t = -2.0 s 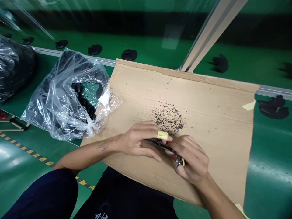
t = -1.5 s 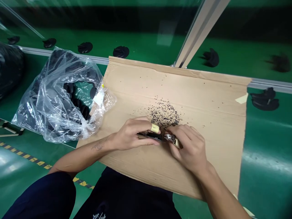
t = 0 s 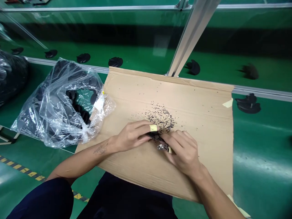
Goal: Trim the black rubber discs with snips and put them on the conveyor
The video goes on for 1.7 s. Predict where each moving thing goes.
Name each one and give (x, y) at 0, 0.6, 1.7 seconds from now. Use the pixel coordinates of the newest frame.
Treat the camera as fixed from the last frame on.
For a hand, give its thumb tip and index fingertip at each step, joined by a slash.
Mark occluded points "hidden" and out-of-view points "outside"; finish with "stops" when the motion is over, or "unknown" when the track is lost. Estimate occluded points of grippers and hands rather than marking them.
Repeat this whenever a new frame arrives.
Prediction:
metal snips with yellow handles: (164, 148) (169, 140) (164, 142)
left hand: (153, 136)/(158, 131) (154, 140)/(157, 135) (153, 142)/(157, 138)
right hand: (164, 138)/(159, 137) (170, 134)/(164, 131) (168, 135)/(163, 137)

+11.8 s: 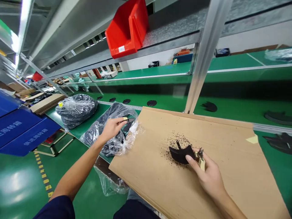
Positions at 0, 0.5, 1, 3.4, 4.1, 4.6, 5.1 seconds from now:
metal snips with yellow handles: (201, 159) (203, 163) (186, 153) (172, 172) (184, 170) (185, 174) (186, 174)
black rubber crescent with stem: (182, 154) (182, 159) (170, 152) (158, 162) (170, 160) stops
flat black rubber disc: (127, 123) (170, 142) (168, 145) (159, 161) (169, 159) stops
left hand: (126, 121)/(128, 122) (169, 142)/(169, 135) (167, 144)/(171, 135) (158, 161)/(160, 155) (175, 163)/(178, 156) (176, 163)/(177, 158) (173, 166)/(178, 157)
right hand: (185, 152)/(186, 149) (188, 155)/(187, 153) (173, 150)/(174, 151) (164, 166)/(167, 165) (179, 164)/(174, 161) stops

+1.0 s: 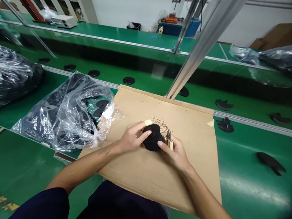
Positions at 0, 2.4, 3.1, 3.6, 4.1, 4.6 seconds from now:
metal snips with yellow handles: (169, 140) (152, 156) (166, 156) (167, 160) (168, 160) (171, 156)
black rubber crescent with stem: (154, 140) (139, 148) (153, 149) (154, 149) (153, 148) (153, 155)
flat black rubber disc: (152, 132) (140, 146) (152, 147) (154, 148) (152, 147) (148, 154)
left hand: (151, 131)/(156, 122) (138, 146)/(141, 140) (158, 151)/(162, 144) (160, 153)/(161, 145) (158, 157)/(162, 145) (157, 150)/(157, 150)
right hand: (158, 139)/(157, 137) (145, 152)/(148, 150) (161, 150)/(157, 149) (160, 150)/(156, 150) (159, 150)/(157, 150) (158, 152)/(158, 151)

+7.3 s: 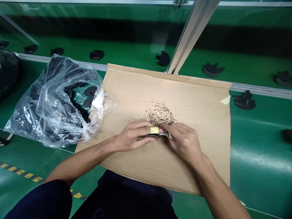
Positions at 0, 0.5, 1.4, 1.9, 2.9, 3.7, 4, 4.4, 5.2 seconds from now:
metal snips with yellow handles: (166, 134) (167, 130) (177, 134) (179, 143) (165, 137) (177, 134) (173, 135) (172, 139) (167, 139)
black rubber crescent with stem: (153, 136) (150, 136) (148, 125) (152, 133) (157, 141) (153, 133) (156, 137) (150, 135) (118, 47)
flat black rubber disc: (152, 135) (149, 135) (147, 123) (150, 131) (156, 140) (153, 131) (155, 135) (149, 133) (118, 47)
black rubber crescent with stem: (163, 58) (163, 58) (163, 58) (163, 58) (163, 58) (163, 58) (163, 58) (163, 58) (148, 58)
left hand: (155, 139)/(164, 130) (155, 137)/(164, 123) (150, 125)/(149, 117) (150, 129)/(159, 127) (152, 137)/(163, 135) (154, 131)/(158, 124) (145, 118)/(158, 126) (143, 118)/(145, 117) (146, 54)/(143, 51)
right hand: (168, 129)/(160, 126) (169, 127)/(163, 124) (164, 129)/(162, 123) (166, 134)/(164, 133) (166, 131)/(160, 129) (164, 129)/(164, 126) (164, 129)/(165, 134) (168, 133)/(163, 128) (171, 135)/(163, 129)

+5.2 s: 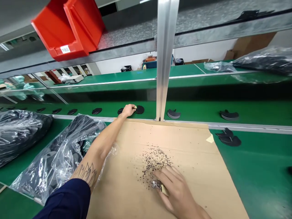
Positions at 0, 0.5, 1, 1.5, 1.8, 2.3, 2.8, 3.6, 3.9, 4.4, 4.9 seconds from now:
metal snips with yellow handles: (160, 186) (167, 171) (164, 173) (165, 177) (165, 177) (165, 178) (163, 180) (163, 192) (163, 191) (162, 192) (163, 184)
black rubber crescent with stem: (139, 110) (149, 158) (149, 173) (149, 176) (148, 178) (148, 177) (146, 177) (146, 181) (146, 181) (144, 183) (144, 180)
flat black rubber disc: hidden hidden (93, 141) (94, 147) (119, 144) (144, 170) (142, 172) (143, 178) (144, 179) (142, 182) (141, 179)
left hand: (137, 108)/(136, 106) (139, 151)/(142, 152) (96, 137)/(97, 139) (95, 145)/(97, 142) (120, 140)/(121, 139) (144, 166)/(142, 164) (145, 168)/(144, 162) (147, 185)/(150, 175) (148, 182)/(152, 174) (148, 185)/(149, 179) (134, 172)/(149, 174)
right hand: (163, 180)/(153, 174) (155, 168)/(155, 160) (152, 169)/(157, 174) (152, 172)/(157, 176) (153, 172)/(157, 178) (153, 171)/(156, 178) (150, 174)/(153, 179) (153, 182)/(150, 182) (154, 182)/(149, 180) (154, 184)/(148, 182) (152, 179)/(149, 178)

